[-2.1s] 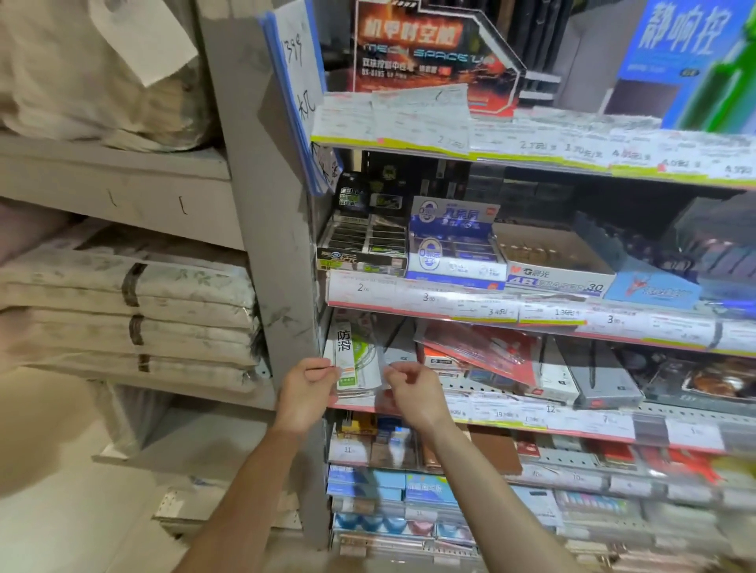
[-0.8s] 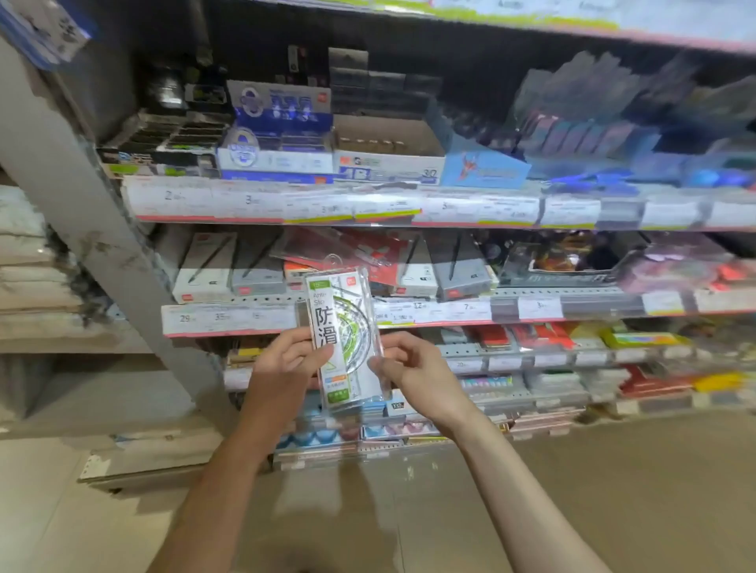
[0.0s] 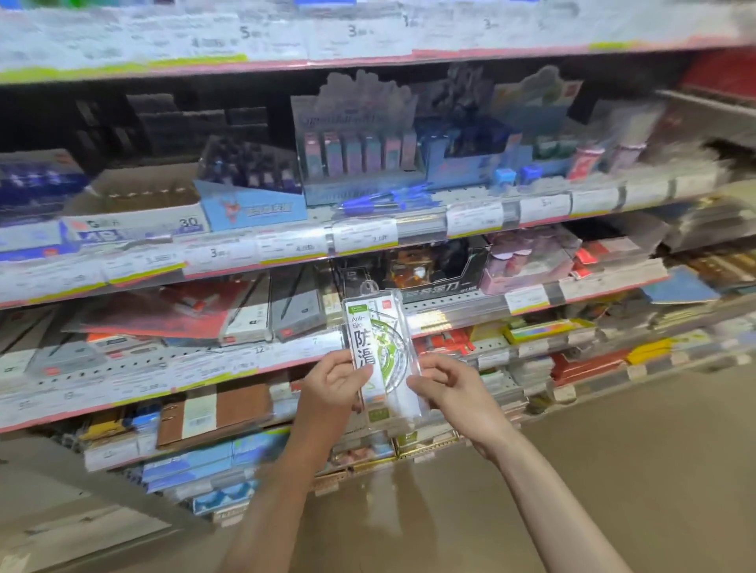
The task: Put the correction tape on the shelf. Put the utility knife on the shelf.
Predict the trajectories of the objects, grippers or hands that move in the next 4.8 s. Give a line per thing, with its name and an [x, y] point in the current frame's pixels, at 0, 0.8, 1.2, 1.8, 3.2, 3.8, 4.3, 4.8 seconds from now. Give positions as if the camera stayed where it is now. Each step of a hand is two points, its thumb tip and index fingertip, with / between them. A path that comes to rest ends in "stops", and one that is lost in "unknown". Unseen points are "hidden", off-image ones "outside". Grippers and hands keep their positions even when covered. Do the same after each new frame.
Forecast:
green and white ruler set pack: [383, 358] [451, 346] [432, 407] [371, 372] [352, 364] stops
red and clear stationery pouch: [159, 310] [159, 310] [159, 310] [159, 310] [159, 310] [159, 310] [167, 314] [152, 353]
left hand: [370, 366]/[368, 363] [449, 351]/[446, 348] [424, 411]/[419, 424] [369, 393]/[360, 377] [368, 379]/[361, 369] [196, 348]/[203, 355] [180, 327]/[171, 337] [147, 382]/[145, 396]
right hand: [409, 378]/[410, 374] [484, 354]/[479, 352] [461, 409]/[458, 409] [402, 389]/[390, 376] [422, 369]/[413, 368] [320, 332]/[305, 330] [263, 338]/[250, 339] [228, 329]/[232, 331]

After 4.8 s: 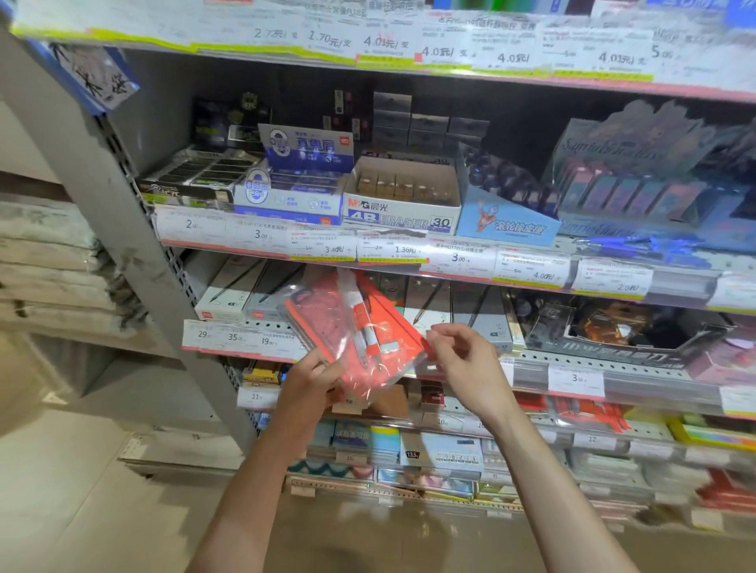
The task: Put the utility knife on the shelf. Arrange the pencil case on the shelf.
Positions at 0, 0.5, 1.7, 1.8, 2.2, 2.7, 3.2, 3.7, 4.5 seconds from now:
red and clear stationery pouch: [354, 331] [444, 370] [624, 481] [614, 467] [604, 421] [590, 406] [587, 404] [592, 415] [592, 415]
left hand: [351, 358]/[349, 371] [419, 409]/[420, 414] [602, 524]/[597, 498] [595, 514]/[580, 477] [581, 420]/[582, 420] [579, 426]/[561, 399] [573, 412]/[567, 390] [580, 432]/[570, 407] [543, 433]/[542, 422]
right hand: [431, 332]/[429, 334] [481, 382]/[483, 368] [655, 494]/[658, 490] [645, 474]/[642, 469] [631, 454]/[628, 427] [616, 426]/[614, 419] [614, 422]/[610, 424] [639, 436]/[632, 423] [602, 445]/[593, 435]

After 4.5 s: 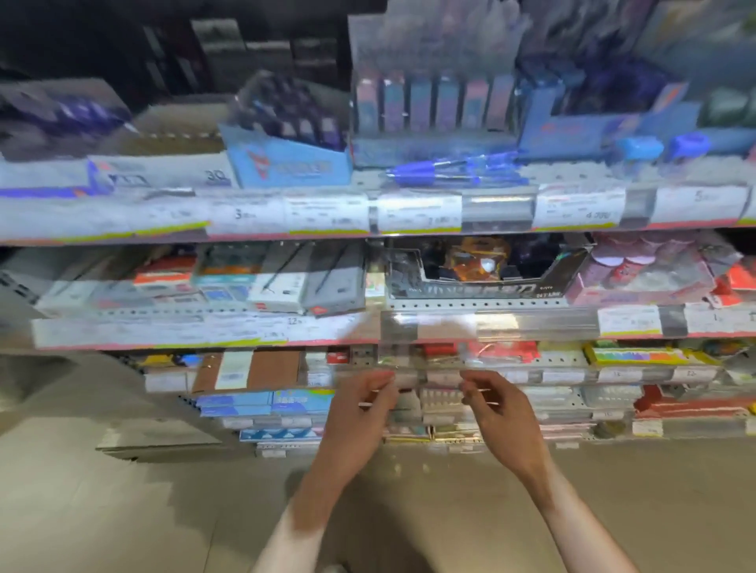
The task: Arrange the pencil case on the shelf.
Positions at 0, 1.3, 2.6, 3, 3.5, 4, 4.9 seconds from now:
gray pen box: [334, 279] [340, 286] [82, 283] [99, 285] [125, 276] stops
left hand: [396, 385]/[396, 374] [305, 304]/[310, 307] [30, 300]/[23, 300] [66, 307]/[63, 273] [98, 285]/[107, 263] [91, 279]/[95, 258] [255, 290]/[253, 298]
right hand: [468, 387]/[459, 378] [361, 298]/[363, 287] [83, 288]/[102, 284] [137, 280]/[151, 266] [154, 289]/[166, 271] [148, 285]/[163, 269] [291, 291]/[306, 293]

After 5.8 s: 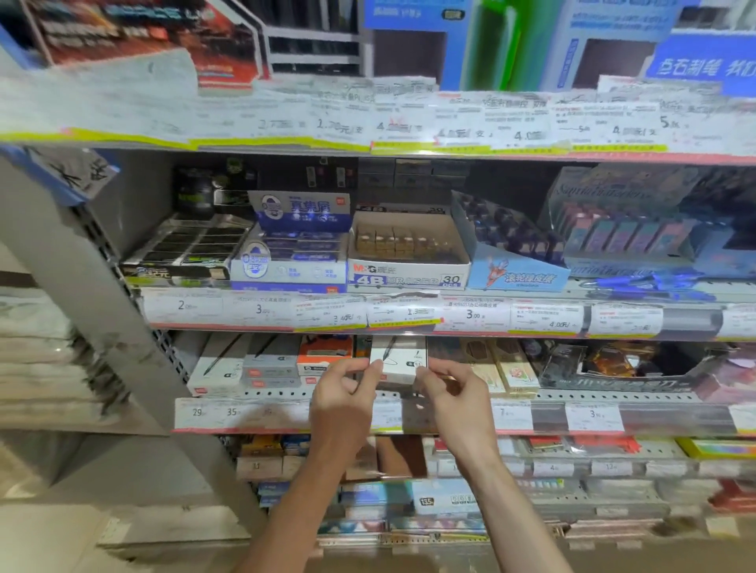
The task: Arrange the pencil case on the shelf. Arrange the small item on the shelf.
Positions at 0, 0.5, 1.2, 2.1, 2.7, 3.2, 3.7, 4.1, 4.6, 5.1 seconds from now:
white pen box: [398, 359] [236, 355] [201, 365] [212, 355] [215, 353] [215, 353] [215, 353] hidden hidden hidden
left hand: [379, 360]/[377, 366] [208, 365]/[213, 368] [189, 392]/[180, 374] [224, 378]/[230, 360] [223, 376]/[221, 351] [259, 430]/[262, 406] [561, 494]/[569, 484] [712, 455]/[723, 447] outside outside
right hand: [420, 368]/[422, 364] [262, 358]/[264, 358] [232, 369]/[244, 356] [271, 380]/[272, 356] [260, 371]/[267, 348] [326, 453]/[331, 427] [643, 531]/[638, 510] outside outside outside

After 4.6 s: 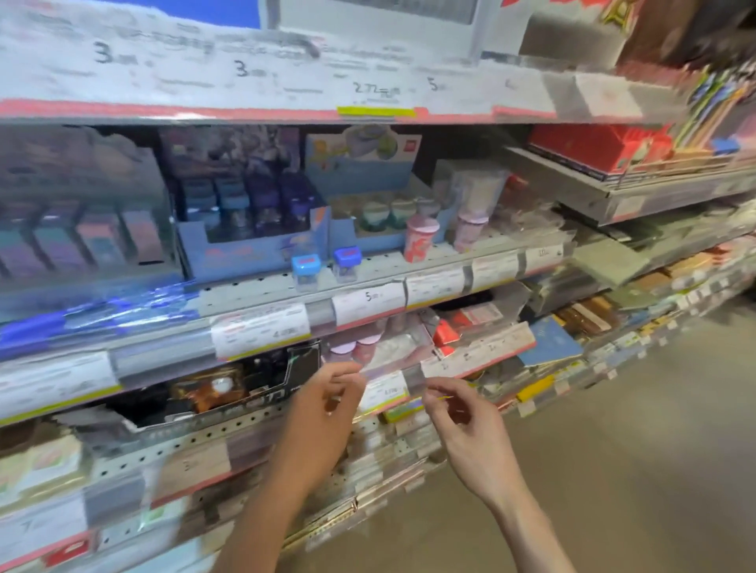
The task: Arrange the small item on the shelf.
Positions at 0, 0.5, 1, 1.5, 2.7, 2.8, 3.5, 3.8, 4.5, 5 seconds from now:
clear case with red barcode label: [475, 317] [475, 317] [473, 319] [472, 319] [584, 231] [587, 219] [541, 173] [537, 175] [546, 181] [546, 181]
left hand: [366, 376]/[368, 369] [447, 347]/[446, 343] [479, 328]/[466, 305] [473, 330]/[461, 305] [577, 229]/[568, 198] [570, 212]/[563, 184] [502, 199]/[490, 180] [497, 206]/[488, 181] [522, 223]/[521, 210] [486, 341]/[479, 329]
right hand: [427, 398]/[424, 388] [496, 333]/[486, 326] [517, 316]/[506, 300] [512, 319]/[500, 301] [638, 253]/[626, 230] [638, 243]/[626, 221] [551, 188]/[566, 170] [551, 192]/[563, 186] [587, 226]/[580, 217] [523, 326]/[512, 314]

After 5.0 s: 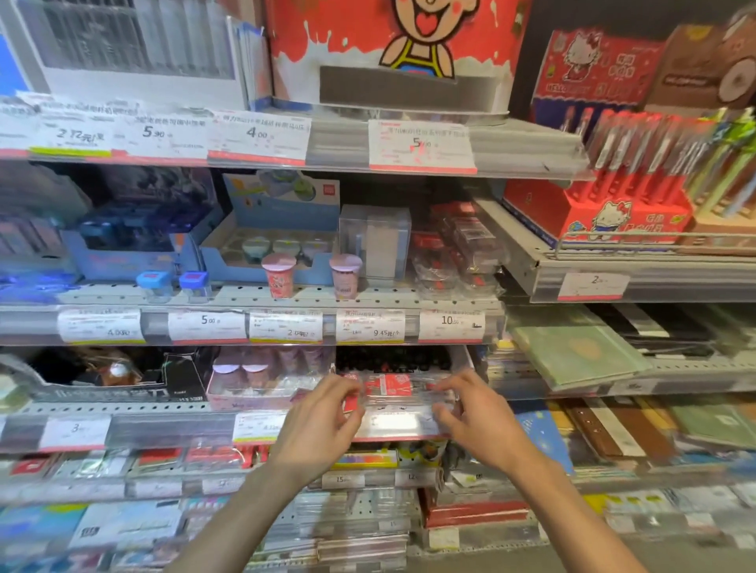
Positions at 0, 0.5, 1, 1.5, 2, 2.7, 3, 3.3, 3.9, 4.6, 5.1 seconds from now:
clear case with red label: [392, 386] [399, 386] [402, 395] [418, 334] [458, 241] [435, 245] stops
left hand: [363, 405]/[366, 390] [374, 399]/[373, 374] [374, 406]/[373, 379] [372, 356]/[378, 326] [373, 262]/[369, 227] [364, 251]/[367, 222] [368, 249]/[369, 221] [370, 247]/[372, 219] [317, 242]/[316, 217] [148, 329]/[150, 306] [139, 318]/[120, 305]
right hand: [433, 405]/[431, 387] [423, 403]/[424, 382] [427, 402]/[428, 379] [454, 359]/[459, 335] [470, 286]/[493, 276] [428, 262]/[448, 245] [421, 260]/[437, 242] [426, 261]/[441, 245] [406, 271]/[417, 246] [285, 341]/[295, 323] [259, 300]/[269, 278]

